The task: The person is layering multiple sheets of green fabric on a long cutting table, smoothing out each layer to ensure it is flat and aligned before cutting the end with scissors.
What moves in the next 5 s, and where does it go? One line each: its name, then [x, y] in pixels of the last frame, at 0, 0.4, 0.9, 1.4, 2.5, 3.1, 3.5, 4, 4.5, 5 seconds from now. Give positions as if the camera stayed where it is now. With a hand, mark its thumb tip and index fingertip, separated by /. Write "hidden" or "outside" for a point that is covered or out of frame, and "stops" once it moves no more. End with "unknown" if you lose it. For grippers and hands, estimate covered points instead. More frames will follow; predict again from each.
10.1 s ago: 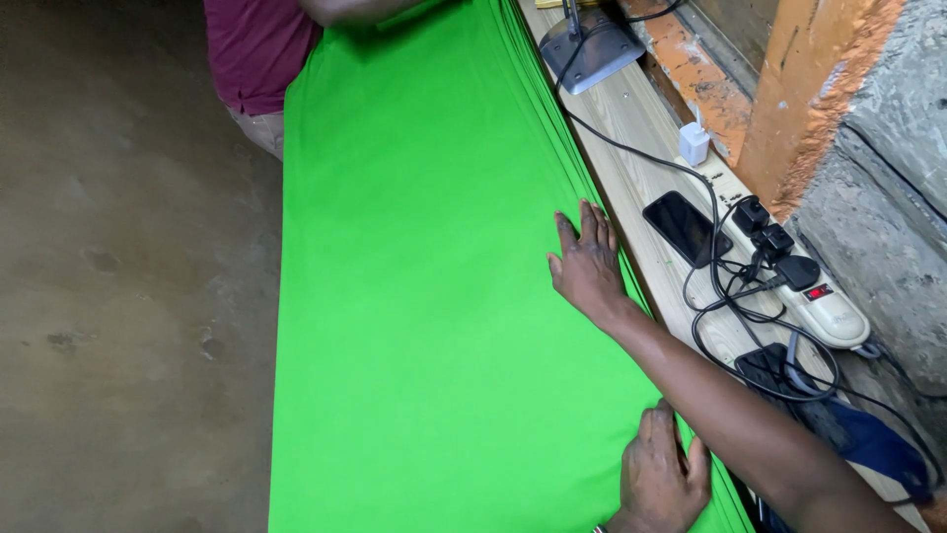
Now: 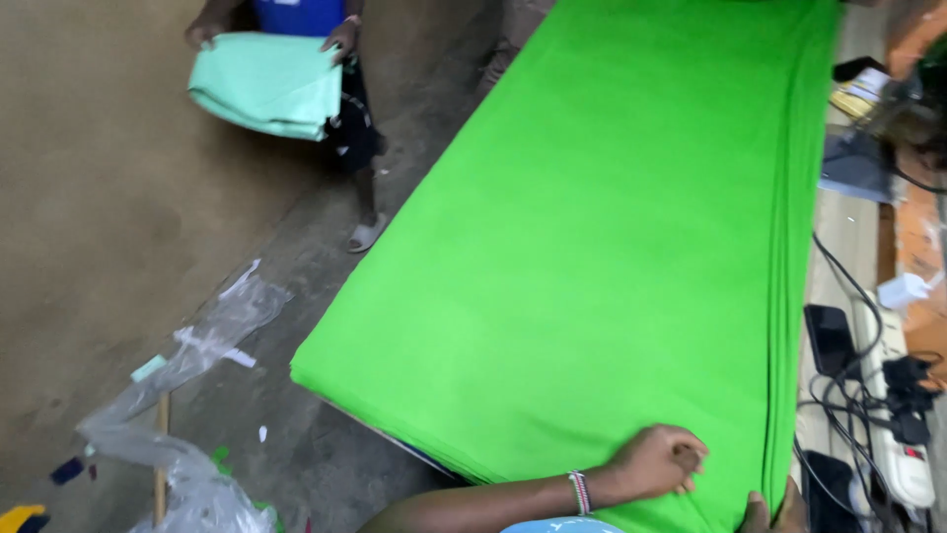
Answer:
stack of green fabric sheets: [607, 244] [591, 264] [585, 266] [586, 274] [599, 280] [595, 256] [595, 210] [592, 251] [568, 262] [593, 258]
left hand: [698, 454]/[708, 459] [571, 376]/[578, 365] [460, 319]/[429, 294] [462, 319]/[431, 293] [387, 268]/[363, 285] [390, 294]/[389, 276] [389, 303]/[375, 282] [390, 302]/[367, 279] [382, 294]/[362, 269] [585, 335]/[579, 290]
right hand: [756, 500]/[778, 473] [766, 531]/[786, 514] outside/[795, 521] outside/[792, 522] outside/[800, 532] outside/[781, 523] unknown

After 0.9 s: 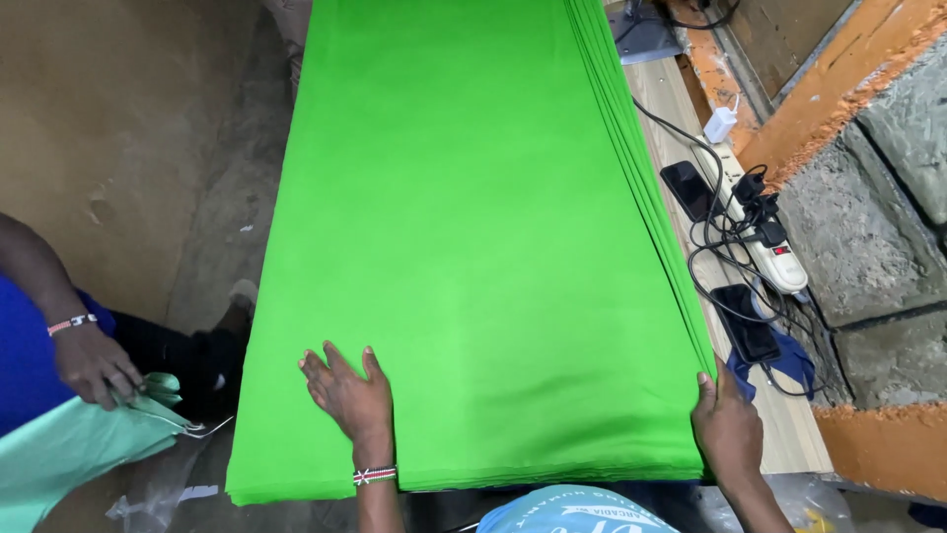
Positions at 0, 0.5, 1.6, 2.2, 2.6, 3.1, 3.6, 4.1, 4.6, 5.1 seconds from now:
stack of green fabric sheets: [459, 237] [463, 243] [476, 244] [461, 224] [441, 182] [459, 220] [439, 243] [463, 225] [477, 194] [479, 177]
left hand: [366, 352]/[323, 345] [366, 350]/[324, 343] [269, 341]/[258, 369] [284, 366]/[280, 346] [293, 372]/[271, 358] [293, 370]/[261, 358] [277, 369]/[248, 354] [482, 304]/[457, 266] [676, 262]/[668, 223] [669, 236]/[660, 206]

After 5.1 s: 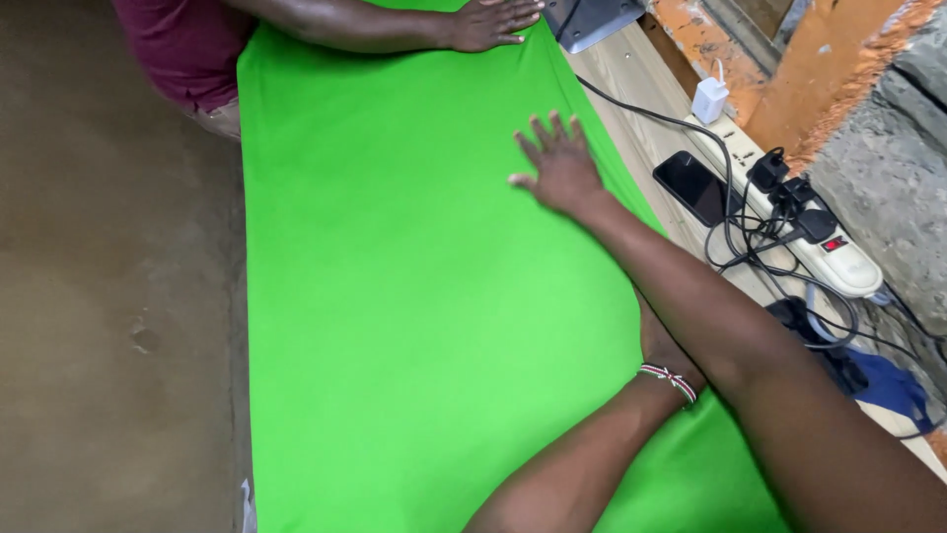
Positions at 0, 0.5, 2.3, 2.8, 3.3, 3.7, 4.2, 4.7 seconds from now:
stack of green fabric sheets: [436, 266] [445, 258] [466, 435] [433, 424] [425, 396] [424, 344] [525, 314] [550, 306]
left hand: [679, 272]/[658, 236] [641, 234]/[621, 209] outside/[259, 521] outside/[286, 528] outside/[284, 531] outside/[407, 504] [748, 464]/[670, 428] [718, 448]/[664, 415]
right hand: [519, 174]/[529, 136] [565, 128]/[584, 95] [792, 409]/[803, 451] unknown

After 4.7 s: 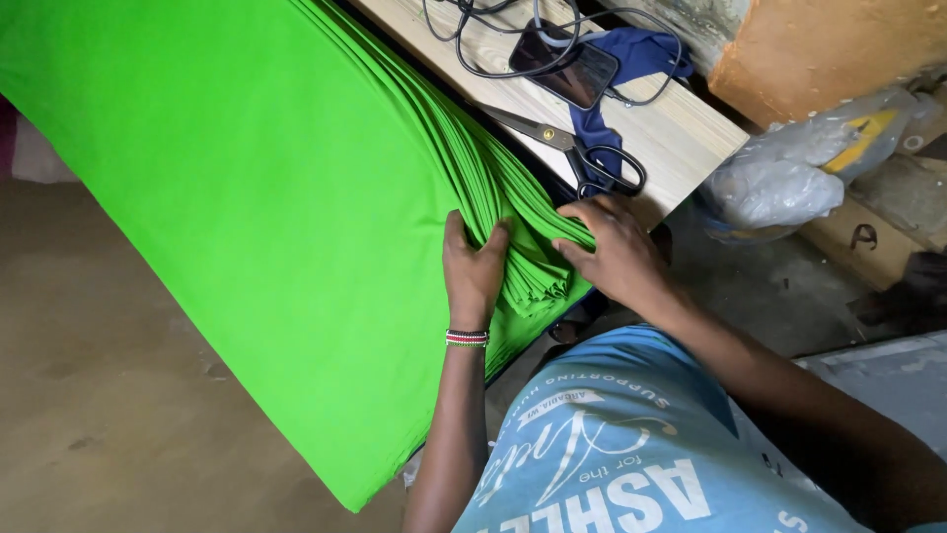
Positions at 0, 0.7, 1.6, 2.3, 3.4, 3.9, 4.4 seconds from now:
stack of green fabric sheets: [281, 200] [284, 192] [281, 228] [303, 236] [308, 248] stops
left hand: [501, 221]/[469, 217] [521, 218]/[468, 208] [525, 257]/[464, 234] [526, 259]/[462, 236] [520, 258]/[460, 233] stops
right hand: [558, 248]/[562, 212] [530, 274]/[519, 248] [518, 285]/[521, 276] [543, 254]/[542, 250] [532, 261]/[536, 251] [533, 265]/[531, 252] [538, 267]/[536, 251]

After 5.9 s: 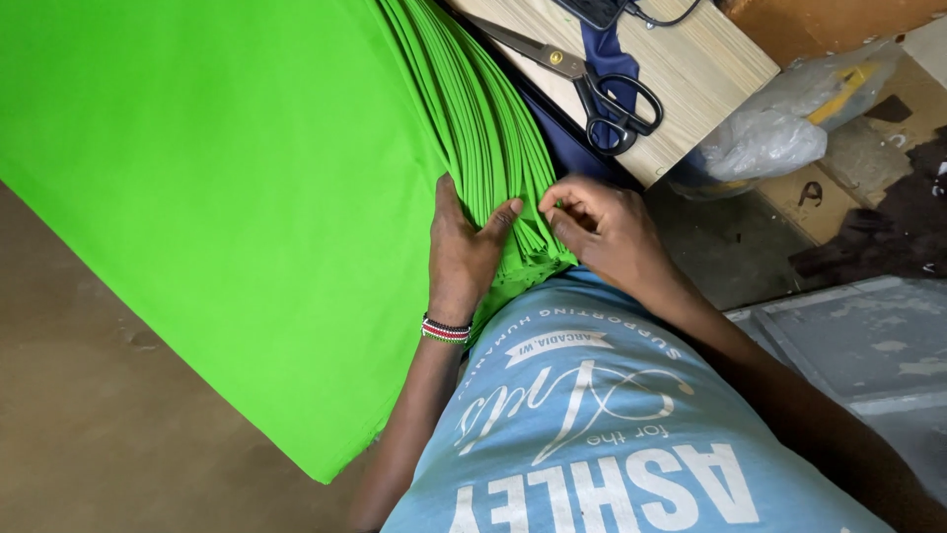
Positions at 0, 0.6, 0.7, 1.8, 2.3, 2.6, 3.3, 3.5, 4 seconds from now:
stack of green fabric sheets: [266, 185] [263, 191] [260, 191] [260, 195] [264, 197] [270, 202] stops

